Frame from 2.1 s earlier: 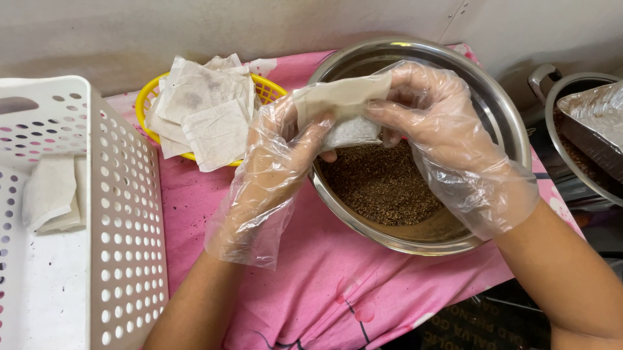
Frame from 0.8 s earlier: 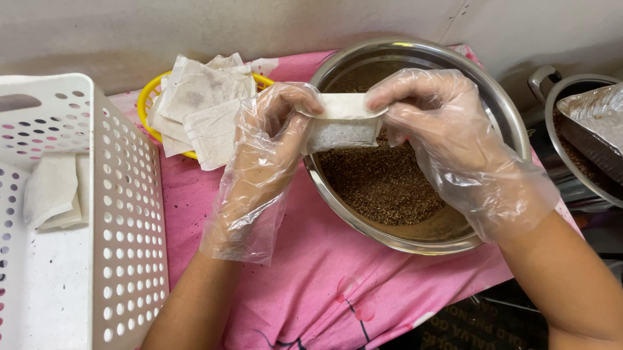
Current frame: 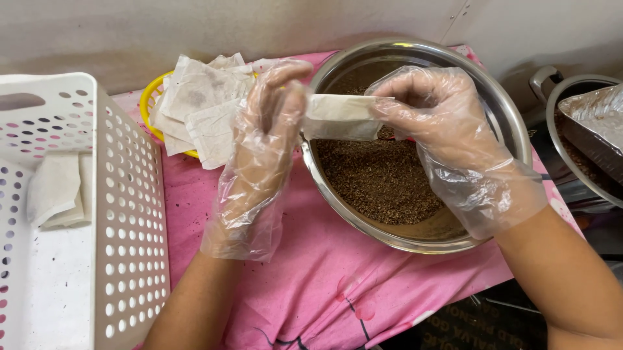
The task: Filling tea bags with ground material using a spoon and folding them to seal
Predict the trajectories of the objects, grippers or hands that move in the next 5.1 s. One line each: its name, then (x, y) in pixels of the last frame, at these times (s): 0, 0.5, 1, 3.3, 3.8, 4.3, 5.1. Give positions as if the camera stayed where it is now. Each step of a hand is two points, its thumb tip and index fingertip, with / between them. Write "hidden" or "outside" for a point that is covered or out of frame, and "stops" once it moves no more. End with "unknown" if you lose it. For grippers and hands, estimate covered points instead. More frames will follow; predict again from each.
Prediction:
white paper tea bag: (343, 117) (345, 121) (339, 98) outside (40, 176) (69, 186) (75, 190)
left hand: (305, 93)/(310, 76) (323, 106)/(325, 115) (352, 115)/(348, 122) outside outside (51, 222)/(38, 200) outside
right hand: (370, 106)/(374, 103) (357, 115)/(360, 108) (348, 123)/(351, 124) outside (16, 154)/(46, 163) (58, 164)/(43, 171) (64, 152)/(77, 168)

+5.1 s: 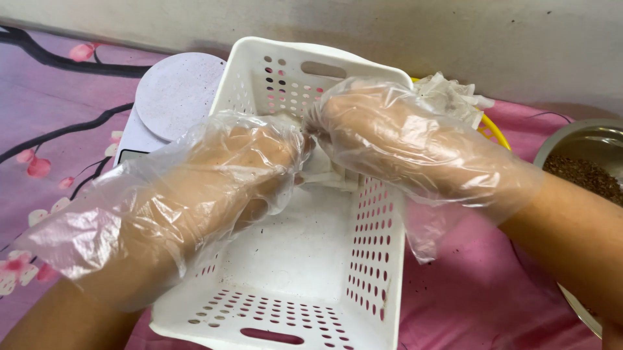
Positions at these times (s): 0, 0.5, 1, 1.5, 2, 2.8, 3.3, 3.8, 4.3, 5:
white paper tea bag: (319, 160) (332, 154) stops
white paper tea bag: hidden hidden (454, 160) (454, 160) (454, 160) (446, 150) (461, 152) (451, 150) (461, 151) (465, 154)
left hand: (247, 142)/(257, 128) (314, 279)/(336, 271) (479, 335)/(515, 285) (466, 245)/(451, 202) (462, 237)/(434, 182) (458, 237)/(437, 182) (453, 230)/(422, 179) (446, 229)/(431, 181) (448, 227)/(433, 178) (447, 230)/(432, 176)
right hand: (336, 127)/(337, 144) (405, 137)/(403, 141) (492, 216)/(487, 205) (473, 228)/(450, 205) (452, 212)/(435, 180) (453, 216)/(437, 180) (455, 211)/(438, 171) (446, 207)/(426, 179) (455, 206)/(433, 185) (451, 206)/(435, 194)

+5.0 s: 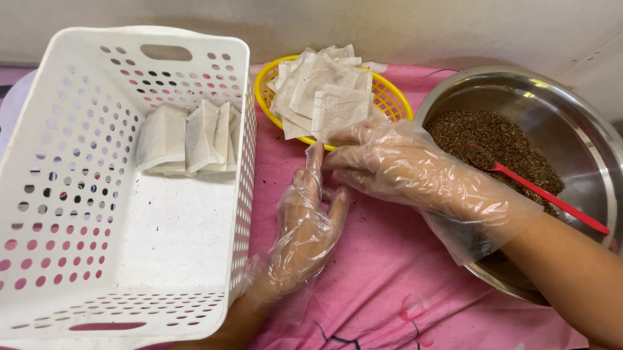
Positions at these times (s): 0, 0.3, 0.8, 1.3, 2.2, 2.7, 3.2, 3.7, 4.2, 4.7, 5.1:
white paper tea bag: (341, 115) (343, 114) (338, 111) (363, 127) (465, 159) (468, 181) (477, 194) (473, 197) (473, 197) (466, 169) (457, 165)
left hand: (342, 194)/(316, 142) (345, 197)/(318, 144) (347, 198)/(318, 146) (343, 182)/(323, 144) (463, 152)/(461, 146) (469, 145)/(467, 150) (463, 143)/(465, 148) (468, 145)/(466, 147) (469, 144)/(470, 142) (464, 154)/(451, 145) (457, 145)/(451, 144)
right hand: (337, 169)/(322, 160) (358, 152)/(361, 149) (353, 149)/(354, 136) (391, 141)/(382, 131) (497, 146)/(499, 152) (497, 171)/(490, 178) (508, 160)/(530, 181) (499, 172)/(476, 177) (493, 176)/(485, 182) (498, 156)/(498, 165) (489, 161)/(478, 164)

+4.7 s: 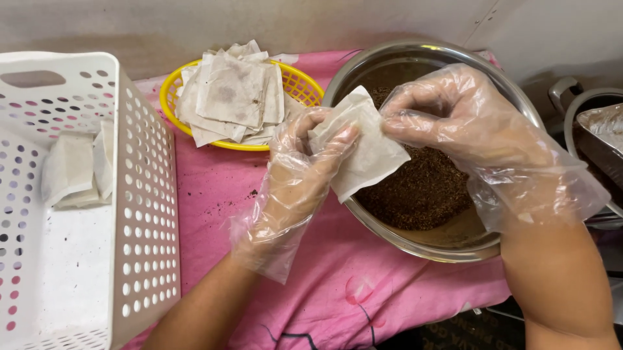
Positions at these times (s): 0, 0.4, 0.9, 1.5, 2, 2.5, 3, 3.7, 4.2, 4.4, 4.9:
white paper tea bag: (362, 144) (355, 141) (358, 139) (374, 129) (387, 129) (382, 132) (386, 143) (381, 147) (374, 145) (381, 149) (385, 143)
left hand: (353, 129)/(344, 123) (346, 121)/(346, 121) (351, 118)/(346, 111) (396, 151)/(350, 68) (382, 157)/(378, 88) (392, 144)/(372, 88) (379, 175)/(398, 105) (389, 162)/(398, 115) (385, 170)/(396, 116) (384, 173)/(399, 111) (397, 152)/(383, 110)
right hand: (383, 125)/(388, 135) (379, 131)/(374, 137) (376, 128)/(375, 137) (407, 130)/(393, 139) (420, 124)/(412, 124) (414, 141)/(386, 129) (404, 142)/(405, 139) (396, 151)/(396, 143) (391, 155)/(376, 142) (403, 147)/(389, 140) (418, 158)/(391, 155)

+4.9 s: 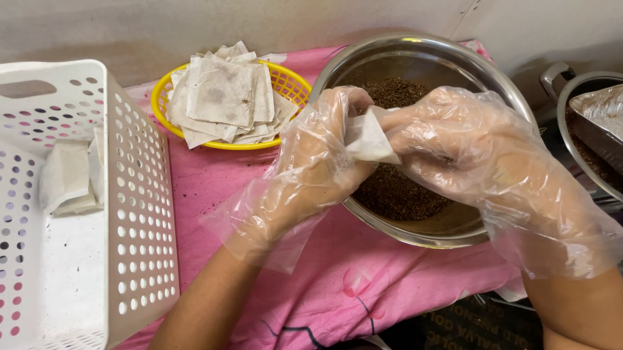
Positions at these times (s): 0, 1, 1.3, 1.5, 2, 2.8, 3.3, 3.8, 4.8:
white paper tea bag: (370, 137) (372, 110) (371, 126) (360, 128) (362, 120) (382, 117) (374, 125) (370, 125) (367, 128)
red plastic spoon: (433, 138) (433, 138) (433, 138) (433, 138) (433, 138) (433, 138) (433, 138) (433, 138) (426, 127)
left hand: (383, 145)/(367, 104) (341, 93)/(355, 70) (329, 87)/(350, 95) (318, 87)/(330, 97) (319, 92)/(323, 97) (392, 185)/(372, 71) (393, 158)/(377, 91) (381, 147)/(366, 99) (376, 148)/(359, 102)
right hand: (403, 150)/(375, 148) (395, 139)/(411, 139) (377, 160)/(375, 146) (378, 157)/(372, 152) (365, 158)/(357, 138) (391, 147)/(393, 138) (385, 165)/(376, 151) (435, 125)/(434, 107) (434, 133)/(422, 124)

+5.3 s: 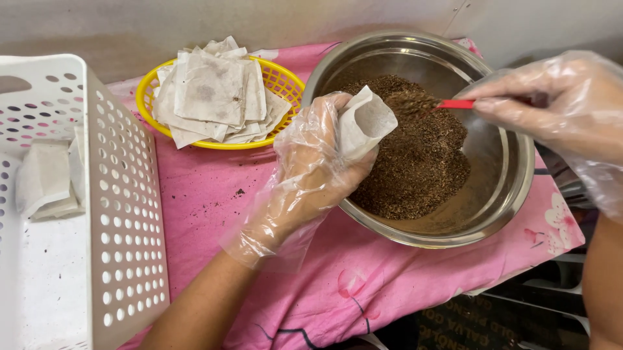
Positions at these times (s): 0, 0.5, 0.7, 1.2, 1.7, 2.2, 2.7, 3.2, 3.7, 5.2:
white paper tea bag: (365, 123) (366, 124) (361, 124) (360, 120) (351, 112) (353, 118) (361, 116) (364, 117) (355, 111) (365, 98)
red plastic spoon: (459, 104) (463, 94) (443, 96) (416, 101) (480, 79) (414, 132) (472, 90) (422, 98) (458, 75) (419, 134)
left hand: (373, 144)/(349, 98) (372, 145)/(347, 99) (375, 140)/(348, 101) (374, 131)/(347, 96) (361, 132)/(335, 96) (364, 134)/(340, 97) (367, 129)/(341, 97) (372, 133)/(346, 95) (369, 127)/(339, 92) (345, 98)/(318, 135)
right hand: (471, 108)/(461, 99) (485, 87)/(461, 82) (467, 87)/(450, 82) (439, 106)/(458, 101) (504, 84)/(495, 82) (423, 132)/(419, 126) (490, 86)/(474, 78) (445, 96)/(433, 90) (487, 76)/(472, 60) (397, 63)/(396, 64)

